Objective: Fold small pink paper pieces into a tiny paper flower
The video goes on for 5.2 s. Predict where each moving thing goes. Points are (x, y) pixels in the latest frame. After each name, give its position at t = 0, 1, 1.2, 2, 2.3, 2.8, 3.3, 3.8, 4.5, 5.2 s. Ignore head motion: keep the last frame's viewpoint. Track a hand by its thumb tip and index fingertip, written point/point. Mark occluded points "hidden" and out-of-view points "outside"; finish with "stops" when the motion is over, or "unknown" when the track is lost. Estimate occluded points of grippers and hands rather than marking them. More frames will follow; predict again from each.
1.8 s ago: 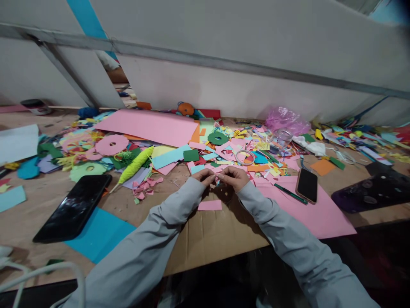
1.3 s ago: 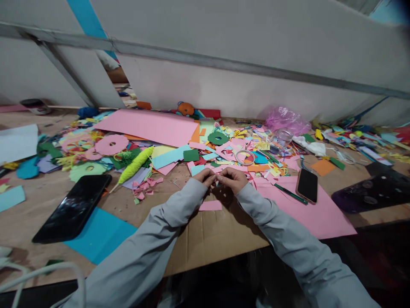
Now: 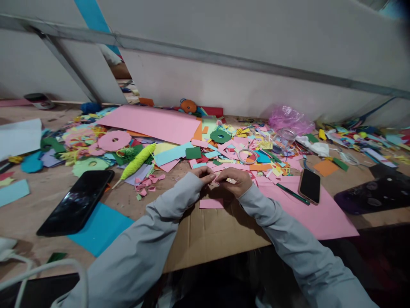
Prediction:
right hand: (219, 181)/(216, 182) (217, 183)/(216, 184) (216, 184)/(216, 184) (217, 179)/(222, 178) (218, 179)/(222, 178) (218, 180)/(223, 176) (218, 176)/(222, 177) (218, 177)/(221, 178) (219, 178)/(221, 179) (218, 179)/(217, 178)

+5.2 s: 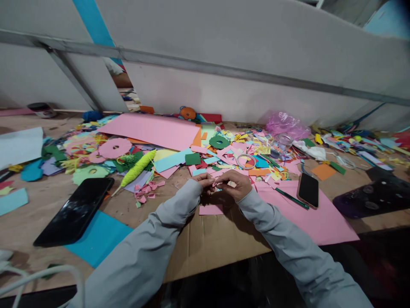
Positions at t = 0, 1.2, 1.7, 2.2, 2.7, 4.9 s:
tiny folded pink paper piece: (215, 182) (219, 178) (219, 178) (218, 179) (216, 182) (224, 177)
right hand: (218, 185)/(216, 184) (221, 179)/(223, 181) (221, 179)/(223, 182) (220, 180)/(223, 183) (219, 183)/(216, 182) (231, 175)/(231, 169)

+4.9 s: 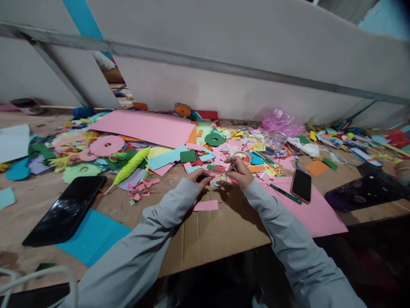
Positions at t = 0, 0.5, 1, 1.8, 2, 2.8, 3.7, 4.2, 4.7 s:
right hand: (225, 172)/(226, 166) (217, 174)/(216, 175) (219, 177)/(217, 173) (219, 178)/(217, 173) (219, 178)/(217, 172) (219, 178)/(217, 173) (220, 177)/(218, 173) stops

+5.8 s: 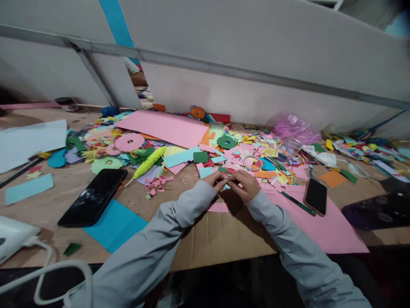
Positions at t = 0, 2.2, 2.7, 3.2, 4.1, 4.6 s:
tiny folded pink paper piece: (227, 181) (232, 211) stops
small pink paper square: hidden hidden hidden (240, 155) (236, 155) (224, 172)
right hand: (228, 182)/(229, 184) (240, 203)/(241, 191) (244, 197)/(248, 181) unknown

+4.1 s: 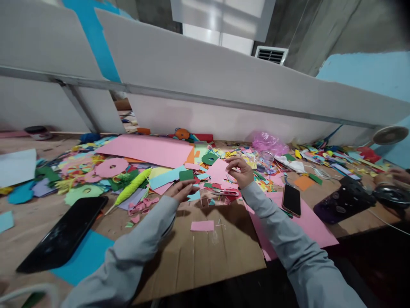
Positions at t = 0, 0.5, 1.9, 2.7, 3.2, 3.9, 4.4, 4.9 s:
small pink paper square: (218, 170) (209, 187) (206, 187) (208, 187) stops
left hand: (191, 183)/(197, 182) (208, 187)/(202, 188) (209, 191)/(206, 191) (211, 194)/(208, 193) (212, 194)/(208, 195) (211, 189)/(205, 195) (210, 189)/(208, 194) (211, 190)/(208, 193)
right hand: (228, 169)/(228, 170) (220, 184)/(217, 178) (210, 196)/(211, 194) (212, 192)/(215, 189) (211, 192)/(215, 189) (211, 191)/(211, 191) (210, 193)/(210, 191) (209, 195)/(209, 189)

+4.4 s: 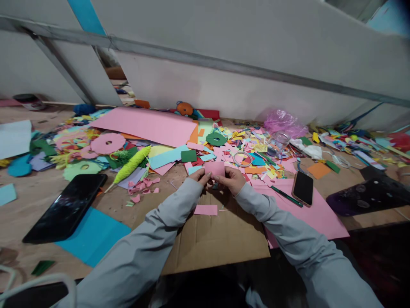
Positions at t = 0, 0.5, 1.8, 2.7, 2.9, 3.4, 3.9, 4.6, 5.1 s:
small pink paper square: (215, 169) (215, 170) (216, 186) (217, 183) (219, 183) (218, 183) stops
left hand: (214, 172)/(211, 177) (215, 174)/(212, 176) (214, 176)/(213, 179) (216, 177)/(213, 181) (221, 184)/(213, 183) (218, 182)/(210, 183) (217, 180)/(209, 183) (215, 176)/(210, 178) (213, 174)/(209, 178)

